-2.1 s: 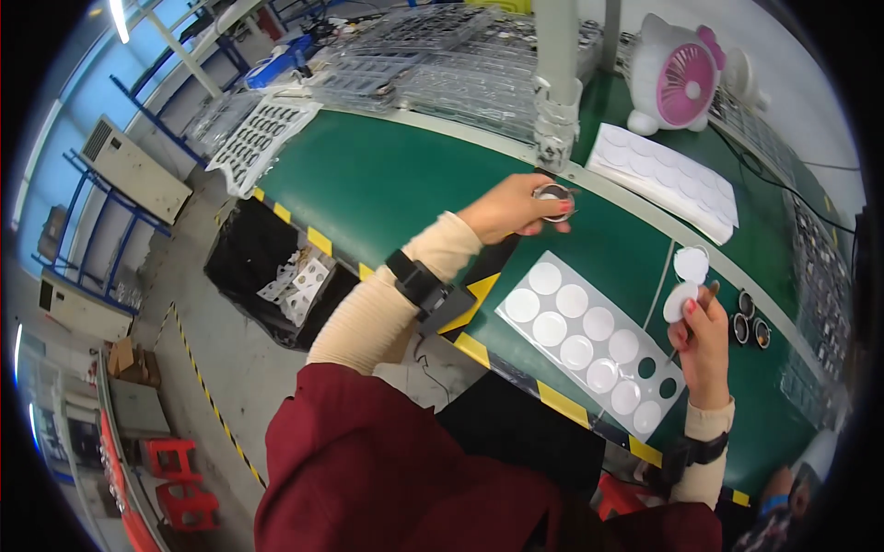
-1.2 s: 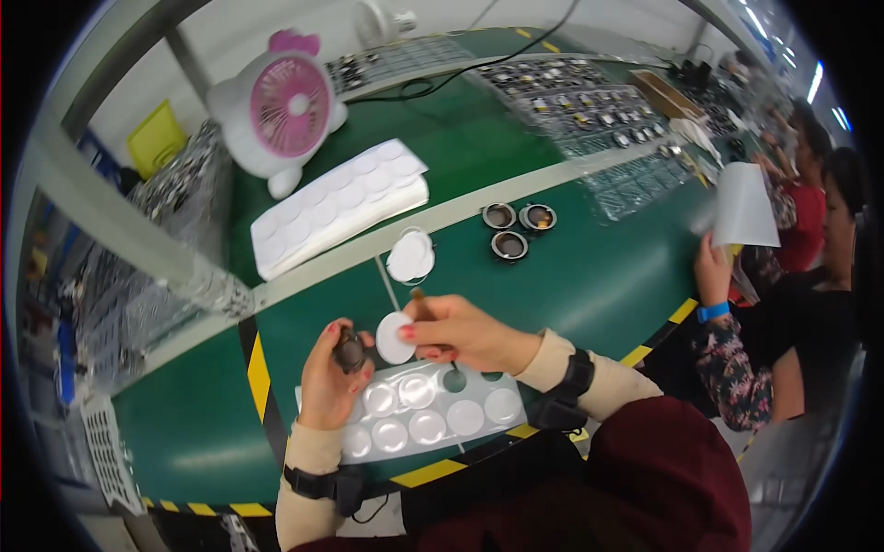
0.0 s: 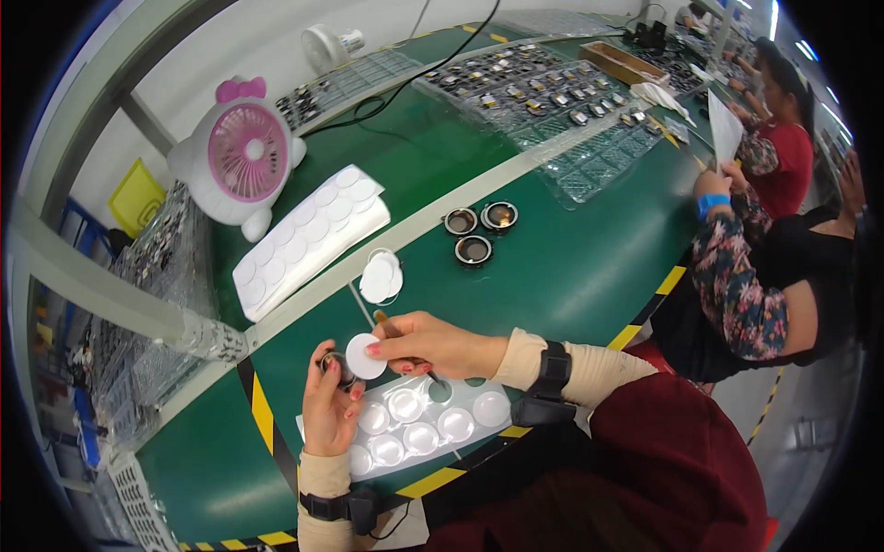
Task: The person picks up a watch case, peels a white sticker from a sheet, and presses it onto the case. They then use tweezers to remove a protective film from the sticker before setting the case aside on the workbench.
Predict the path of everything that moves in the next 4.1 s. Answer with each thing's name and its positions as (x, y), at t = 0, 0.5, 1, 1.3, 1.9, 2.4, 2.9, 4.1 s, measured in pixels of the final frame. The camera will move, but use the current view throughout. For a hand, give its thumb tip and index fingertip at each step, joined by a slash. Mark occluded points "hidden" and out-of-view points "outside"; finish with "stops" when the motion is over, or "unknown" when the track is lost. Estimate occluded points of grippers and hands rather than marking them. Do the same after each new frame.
round black watch case: (338, 370) (356, 362) (362, 361) (393, 373) (400, 370) (403, 371) stops
round white sticker: (365, 356) (381, 352) (386, 347) (383, 371) (400, 371) (405, 374) stops
metal tweezers: (398, 341) (410, 338) (417, 332) (406, 349) (419, 348) (425, 352) stops
left hand: (316, 358)/(332, 342) (330, 350)/(354, 333) (350, 354)/(360, 328) (395, 373)/(392, 335) (425, 404)/(396, 334) (427, 405)/(397, 336) (425, 407)/(399, 337) (423, 406)/(401, 347)
right hand: (374, 350)/(382, 356) (382, 344)/(384, 350) (388, 334)/(380, 336) (384, 367)/(382, 365) (396, 371)/(399, 362) (397, 373)/(396, 357) (399, 378)/(411, 365) (387, 375)/(374, 347)

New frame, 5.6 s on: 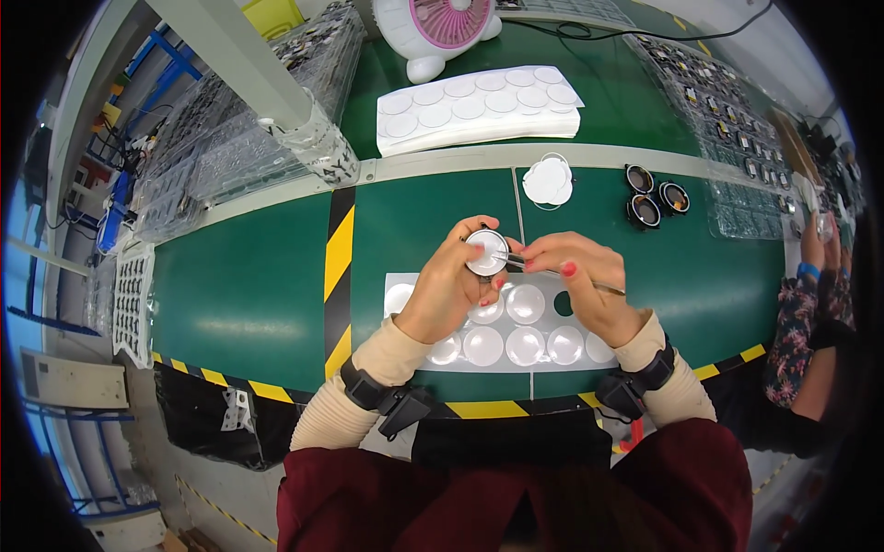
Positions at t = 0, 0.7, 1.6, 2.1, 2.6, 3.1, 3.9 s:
round black watch case: (486, 253) (492, 263) (477, 244) (508, 250) (516, 248) (517, 252) (512, 265)
round white sticker: (486, 253) (492, 263) (477, 244) (508, 250) (516, 248) (517, 252) (512, 265)
metal tweezers: (564, 273) (553, 246) (572, 257) (555, 281) (560, 280) (563, 283) (565, 297)
left hand: (477, 244)/(492, 225) (429, 205)/(507, 240) (469, 231)/(489, 215) (483, 239)/(517, 220) (498, 261)/(511, 218) (501, 271)/(511, 222) (509, 300)/(510, 223)
right hand: (571, 253)/(537, 266) (577, 206)/(544, 239) (555, 260)/(549, 242) (540, 280)/(531, 266) (551, 277)/(539, 267) (554, 278)/(540, 268) (553, 288)/(540, 279)

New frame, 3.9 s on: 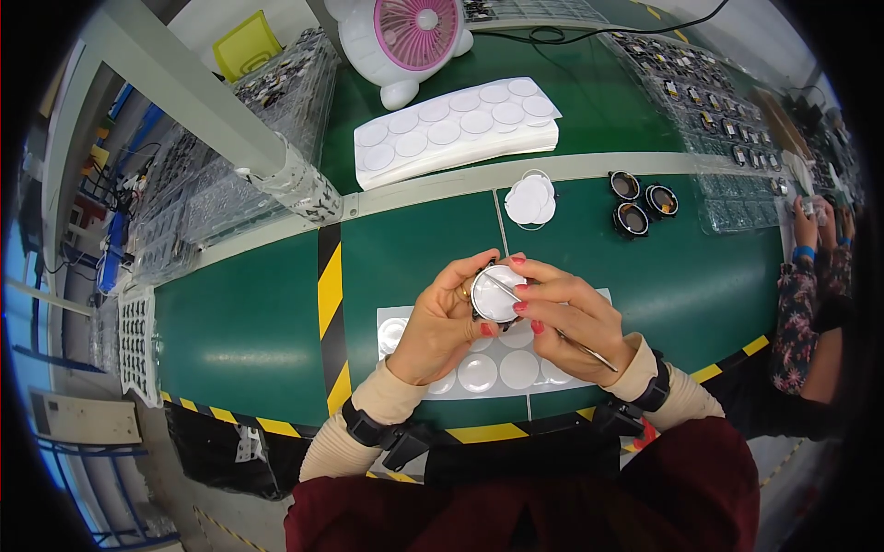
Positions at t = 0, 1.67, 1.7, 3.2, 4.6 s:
left hand: (497, 329)/(492, 251) (503, 332)/(495, 255) (503, 332)/(495, 255) (504, 328)/(484, 255) (488, 303)/(487, 257)

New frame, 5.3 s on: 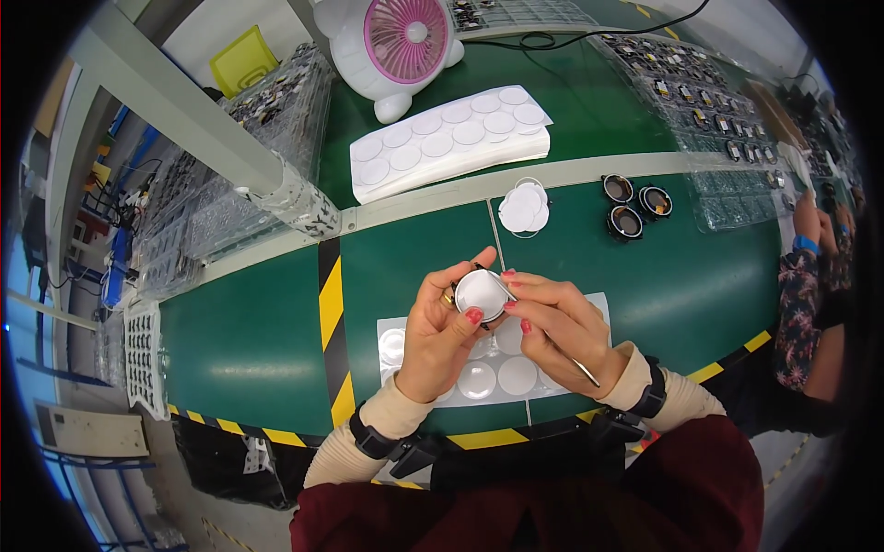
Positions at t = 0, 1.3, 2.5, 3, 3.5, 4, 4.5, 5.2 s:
round black watch case: (481, 295) (460, 296) (450, 305) (456, 282) (477, 291) (463, 282) (447, 272) (463, 272)
round white sticker: (481, 295) (461, 295) (452, 316) (451, 283) (485, 310) (479, 330) (496, 238) (493, 210)
metal tweezers: (547, 333) (527, 328) (528, 309) (530, 326) (524, 332) (527, 351) (545, 233) (583, 254)
left hand: (480, 312)/(472, 264) (450, 280)/(471, 271) (416, 259)/(460, 257) (449, 265)/(460, 240) (479, 280)/(492, 260) (457, 261)/(473, 251) (447, 261)/(455, 248) (438, 258)/(470, 240)
right hand: (534, 318)/(513, 305) (510, 326)/(494, 310) (529, 308)/(504, 309) (521, 327)/(501, 312) (509, 309)/(503, 296) (504, 325)/(498, 323) (532, 240)/(525, 231) (541, 237)/(533, 219)

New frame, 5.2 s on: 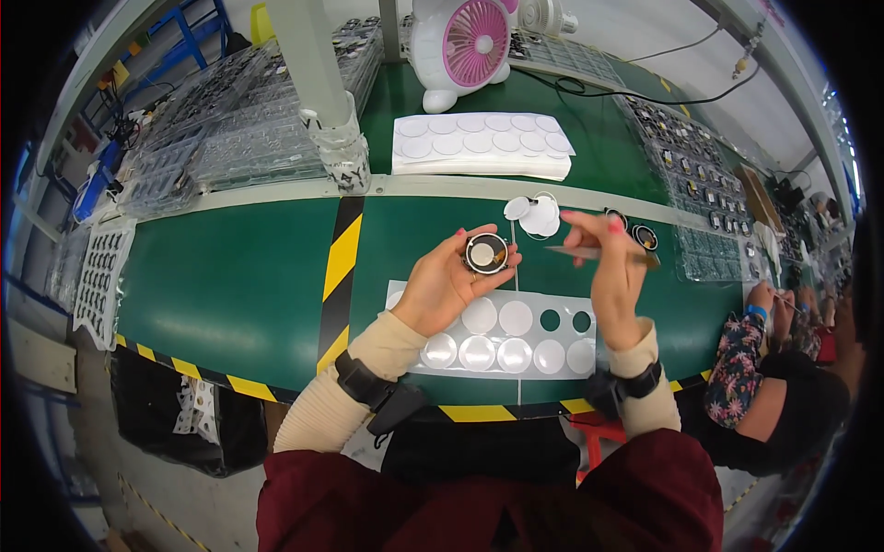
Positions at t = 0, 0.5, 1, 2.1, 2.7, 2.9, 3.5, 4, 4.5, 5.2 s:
round black watch case: (485, 254) (500, 265) (508, 259) (507, 263) (503, 258) (499, 254) (490, 247) (505, 266) (622, 246) (623, 248)
metal tweezers: (601, 254) (547, 289) (549, 288) (556, 283) (562, 284) (560, 284) (557, 290) (527, 299) (645, 242) (587, 327)
left hand: (468, 234)/(496, 228) (478, 246)/(514, 240) (484, 259)/(509, 235) (487, 275)/(500, 235) (490, 276)/(496, 230) (487, 271)/(491, 225) (478, 261)/(485, 221) (487, 264)/(510, 242) (487, 261)/(505, 256) (532, 224)/(518, 201)
right hand: (572, 232)/(564, 219) (530, 288)/(522, 267) (537, 278)/(529, 263) (544, 277)/(536, 263) (547, 277)/(541, 260) (548, 274)/(541, 259) (542, 279)/(535, 260) (516, 290)/(521, 263) (621, 248)/(639, 250) (557, 322)/(568, 311)

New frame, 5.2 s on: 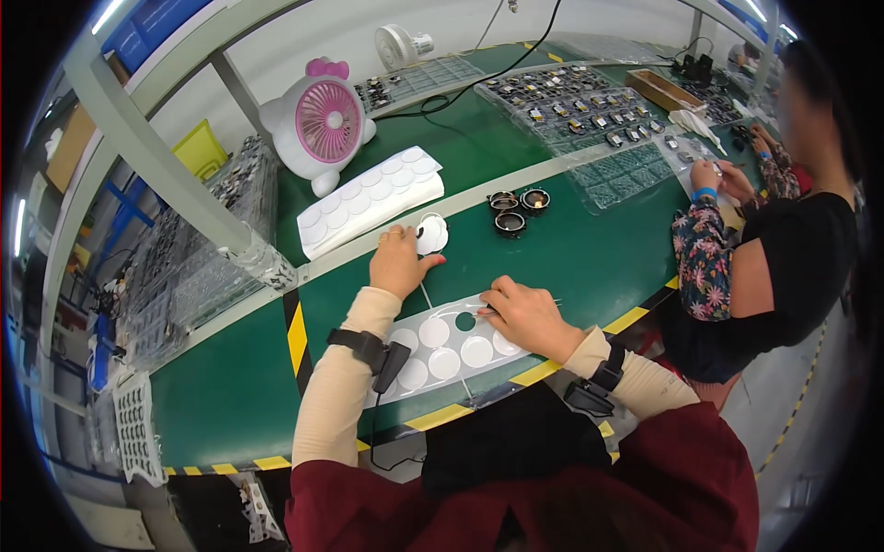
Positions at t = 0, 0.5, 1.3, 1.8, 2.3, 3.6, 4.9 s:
round white sticker: (412, 242) (416, 242) (414, 233) (394, 244) (389, 254) (419, 241) (419, 241)
metal tweezers: (514, 304) (512, 304) (512, 306) (514, 307) (512, 309) (509, 180) (480, 198)
left hand: (430, 244)/(411, 232) (420, 250)/(413, 243) (413, 241)/(416, 230) (390, 218)/(391, 208) (374, 256)/(382, 235) (402, 317)/(410, 307) (401, 311)/(412, 305)
right hand: (484, 313)/(489, 299) (482, 314)/(486, 303) (485, 311)/(487, 305) (487, 312)/(491, 307) (487, 312)/(491, 307) (501, 191)/(507, 184) (474, 216)/(483, 203)

